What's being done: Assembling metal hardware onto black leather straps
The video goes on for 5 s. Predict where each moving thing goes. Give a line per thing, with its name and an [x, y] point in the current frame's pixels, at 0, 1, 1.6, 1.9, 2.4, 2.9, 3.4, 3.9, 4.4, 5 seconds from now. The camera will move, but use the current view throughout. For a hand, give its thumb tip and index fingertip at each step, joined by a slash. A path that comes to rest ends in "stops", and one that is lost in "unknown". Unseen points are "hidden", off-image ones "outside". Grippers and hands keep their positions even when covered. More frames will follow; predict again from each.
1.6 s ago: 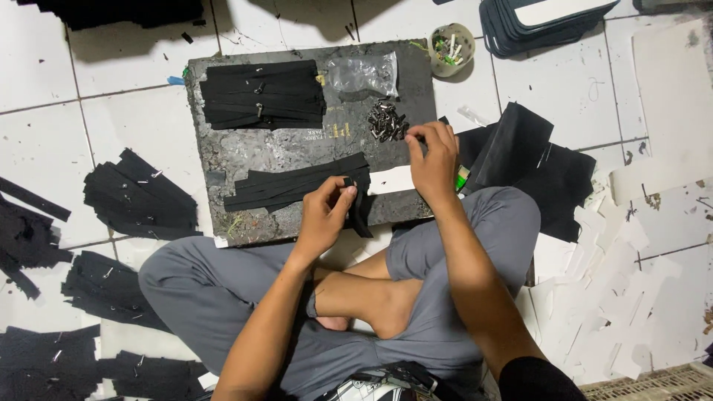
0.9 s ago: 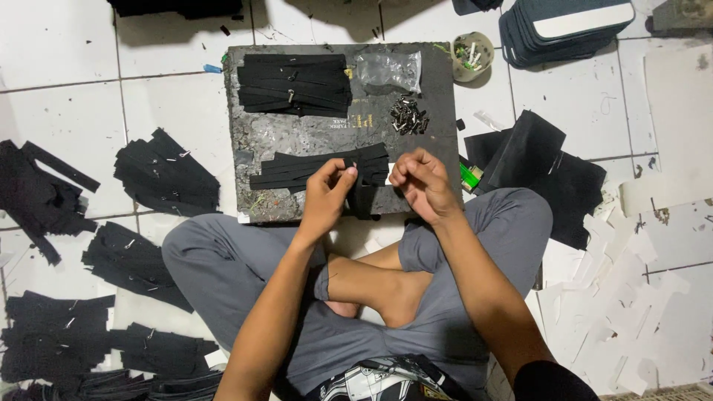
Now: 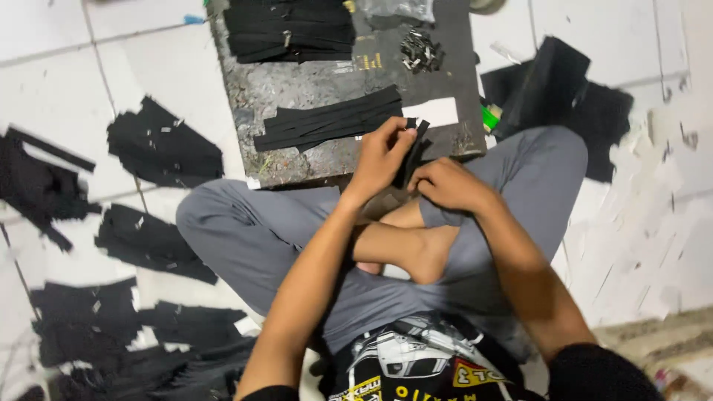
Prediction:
black zipper strip: [409, 156] [424, 159] [422, 158] [421, 156] [415, 155] [392, 147] [385, 142] [386, 143] [382, 143] [373, 148]
small metal zipper slider: hidden hidden hidden hidden hidden [425, 125] [404, 99] [400, 105] [406, 107] [401, 110]
left hand: [411, 135]/[415, 131] [424, 137]/[428, 139] [422, 135]/[427, 137] [418, 134]/[423, 135] [413, 133]/[416, 131] [383, 121]/[386, 120] [377, 116]/[381, 115] [377, 113]/[380, 113] [380, 123]/[379, 125] [384, 119]/[386, 118]
right hand: [421, 185]/[418, 191] [438, 182]/[444, 186] [434, 189]/[437, 186] [438, 192]/[444, 190] [409, 201]/[426, 197] [437, 127]/[421, 118] [416, 98]/[403, 88] [408, 105]/[402, 94] [411, 101]/[405, 98] [409, 110]/[403, 102]

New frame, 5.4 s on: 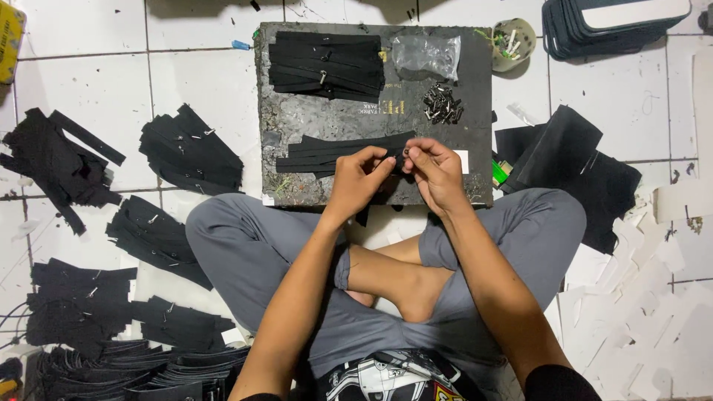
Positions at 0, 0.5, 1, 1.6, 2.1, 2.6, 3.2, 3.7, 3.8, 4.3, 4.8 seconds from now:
black zipper strip: [380, 185] [387, 183] [388, 184] [391, 179] [391, 182] stops
right hand: [415, 149]/[410, 144] [408, 152]/[405, 148] [402, 157]/[399, 153] [403, 155]/[398, 150] [402, 159]/[399, 149] [404, 160]/[404, 150] [404, 166]/[400, 155] [407, 165]/[406, 151] [407, 166]/[406, 152] [406, 165]/[405, 151] [400, 169]/[405, 165]

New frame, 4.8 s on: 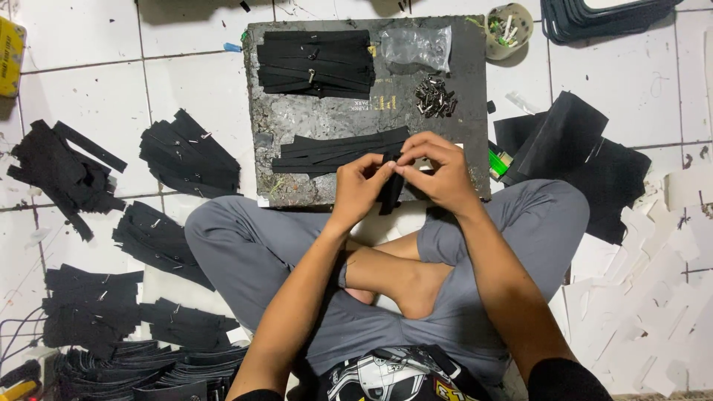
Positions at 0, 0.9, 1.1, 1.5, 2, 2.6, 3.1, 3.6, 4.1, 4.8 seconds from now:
right hand: [398, 169]/[402, 164] [395, 161]/[396, 157] [394, 165]/[395, 159] [396, 167]/[396, 162] [394, 161]/[395, 154] [396, 164]/[396, 160] [394, 161]/[393, 153] [395, 161]/[395, 157] [395, 162]/[395, 153] [394, 161]/[395, 159]

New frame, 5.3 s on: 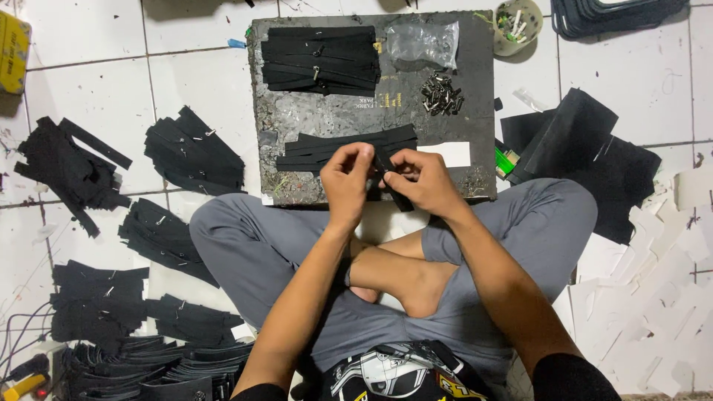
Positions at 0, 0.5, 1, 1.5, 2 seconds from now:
black zipper strip: [387, 182] [385, 177] [374, 167] [358, 153] [315, 80]
small metal zipper slider: [382, 178] [383, 169] [375, 167] [361, 155] [310, 79]
left hand: [370, 151]/[371, 149] [375, 156]/[372, 159] [341, 145]/[343, 154] [313, 145]/[317, 150] [254, 89]/[219, 65]
right hand: [384, 180]/[385, 173] [388, 172]/[385, 161] [395, 171]/[385, 165] [399, 162]/[397, 144] [384, 62]/[385, 25]

